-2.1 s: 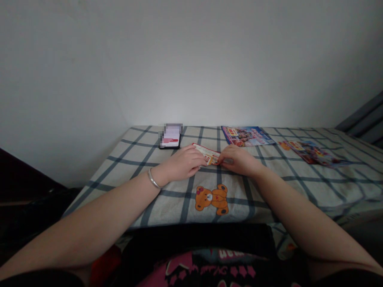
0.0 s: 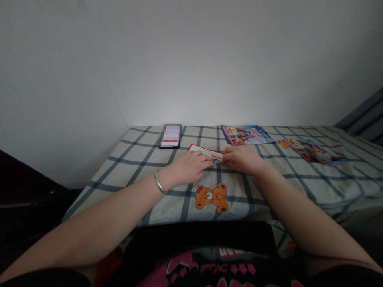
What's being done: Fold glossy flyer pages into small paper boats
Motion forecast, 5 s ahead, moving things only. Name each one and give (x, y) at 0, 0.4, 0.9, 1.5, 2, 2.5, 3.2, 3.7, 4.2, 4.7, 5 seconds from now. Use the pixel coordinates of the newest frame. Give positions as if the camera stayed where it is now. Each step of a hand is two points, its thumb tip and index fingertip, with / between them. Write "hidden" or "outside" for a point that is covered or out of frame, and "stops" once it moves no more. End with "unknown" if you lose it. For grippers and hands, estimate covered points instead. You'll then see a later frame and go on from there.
left hand: (202, 170)/(212, 166) (200, 169)/(212, 168) (205, 169)/(215, 165) (199, 165)/(206, 164) (205, 168)/(205, 162) (204, 168)/(207, 166) (200, 170)/(203, 170) (199, 163)/(200, 163) (199, 162)/(201, 160) (203, 173)/(201, 161) (204, 163)/(200, 159)
right hand: (227, 161)/(223, 163) (230, 160)/(224, 163) (225, 157)/(220, 154) (227, 159)/(216, 155) (224, 160)/(216, 158) (218, 157)/(212, 156) (225, 155)/(219, 147) (228, 156)/(219, 150) (223, 160)/(218, 160) (223, 163)/(218, 164) (217, 160)/(217, 159)

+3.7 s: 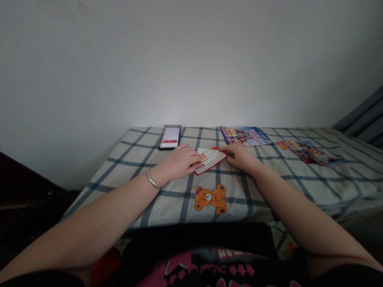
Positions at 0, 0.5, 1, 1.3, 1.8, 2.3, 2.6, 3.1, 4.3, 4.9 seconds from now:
left hand: (198, 165)/(200, 164) (198, 163)/(201, 161) (202, 174)/(201, 162) (203, 164)/(199, 160) (203, 161)/(200, 158) (204, 161)/(199, 159) (202, 160)/(202, 151) (199, 158)/(201, 154) (198, 166)/(210, 164) (197, 166)/(208, 164)
right hand: (227, 157)/(219, 152) (222, 161)/(217, 161) (223, 164)/(217, 165) (216, 161)/(216, 161) (213, 158)/(215, 157) (210, 160)/(210, 161) (210, 160)/(210, 160) (211, 158)/(212, 158) (216, 157)/(215, 156) (217, 162)/(211, 164)

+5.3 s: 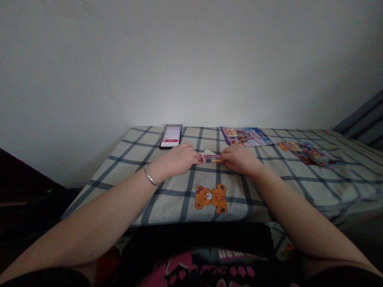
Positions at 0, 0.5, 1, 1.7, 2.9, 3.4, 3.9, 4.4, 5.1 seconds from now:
left hand: (194, 162)/(199, 167) (188, 161)/(191, 166) (186, 161)/(191, 167) (188, 159)/(193, 162) (198, 159)/(206, 144) (197, 160)/(202, 161) (202, 169)/(208, 155) (203, 172)/(211, 167) (203, 171)/(213, 167)
right hand: (225, 161)/(220, 164) (233, 161)/(228, 164) (235, 161)/(229, 164) (230, 156)/(225, 154) (218, 160)/(214, 154) (220, 164)/(215, 156) (221, 162)/(216, 159) (218, 164)/(216, 164) (215, 162)/(215, 162)

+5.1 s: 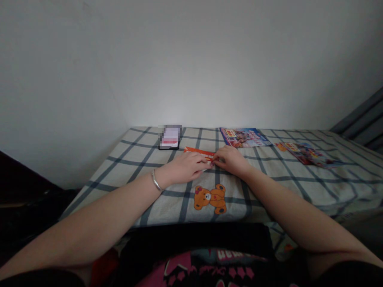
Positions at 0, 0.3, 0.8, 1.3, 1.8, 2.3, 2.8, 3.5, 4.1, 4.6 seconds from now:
left hand: (202, 172)/(212, 168) (202, 171)/(211, 168) (202, 170)/(210, 167) (201, 169)/(210, 167) (200, 169)/(209, 168) (201, 178)/(208, 163) (200, 176)/(206, 154) (203, 169)/(202, 162) (203, 161)/(199, 157) (201, 159)/(202, 151)
right hand: (214, 163)/(214, 162) (217, 162)/(215, 163) (216, 163)/(211, 166) (222, 161)/(218, 162) (224, 159)/(219, 159) (218, 164)/(214, 162) (218, 164)/(214, 163) (213, 164)/(211, 162) (214, 161)/(212, 150) (215, 160)/(212, 159)

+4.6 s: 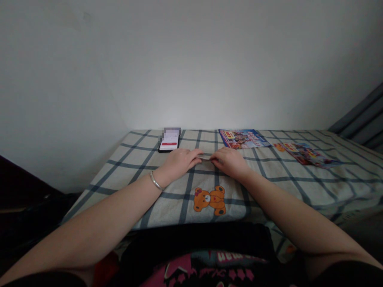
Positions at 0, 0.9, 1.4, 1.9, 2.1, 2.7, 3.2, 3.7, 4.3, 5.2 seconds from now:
left hand: (200, 161)/(201, 153) (197, 161)/(200, 158) (194, 161)/(201, 162) (199, 162)/(203, 143) (199, 162)/(201, 145) (197, 159)/(201, 153) (198, 161)/(202, 155) (200, 163)/(207, 162) stops
right hand: (214, 161)/(211, 161) (212, 164)/(210, 161) (207, 172)/(202, 162) (207, 181)/(203, 166) (207, 182)/(204, 168) (212, 168)/(207, 165) (218, 159)/(217, 159) (215, 163)/(209, 159) (214, 163)/(209, 161) (214, 164)/(206, 161)

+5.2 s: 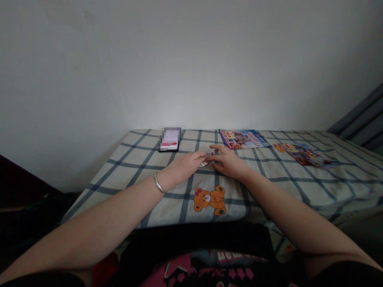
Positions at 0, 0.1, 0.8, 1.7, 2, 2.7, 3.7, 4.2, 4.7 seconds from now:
left hand: (199, 164)/(207, 159) (200, 164)/(207, 159) (203, 165)/(208, 161) (200, 164)/(206, 160) (202, 166)/(201, 165) (194, 161)/(192, 162) (194, 159)/(200, 158) (199, 167)/(205, 162) (198, 168)/(206, 163)
right hand: (214, 164)/(206, 161) (214, 164)/(206, 161) (217, 162)/(211, 160) (212, 163)/(210, 160) (210, 163)/(209, 163) (220, 160)/(219, 160) (219, 160)/(215, 158) (218, 161)/(214, 161) (215, 164)/(212, 165)

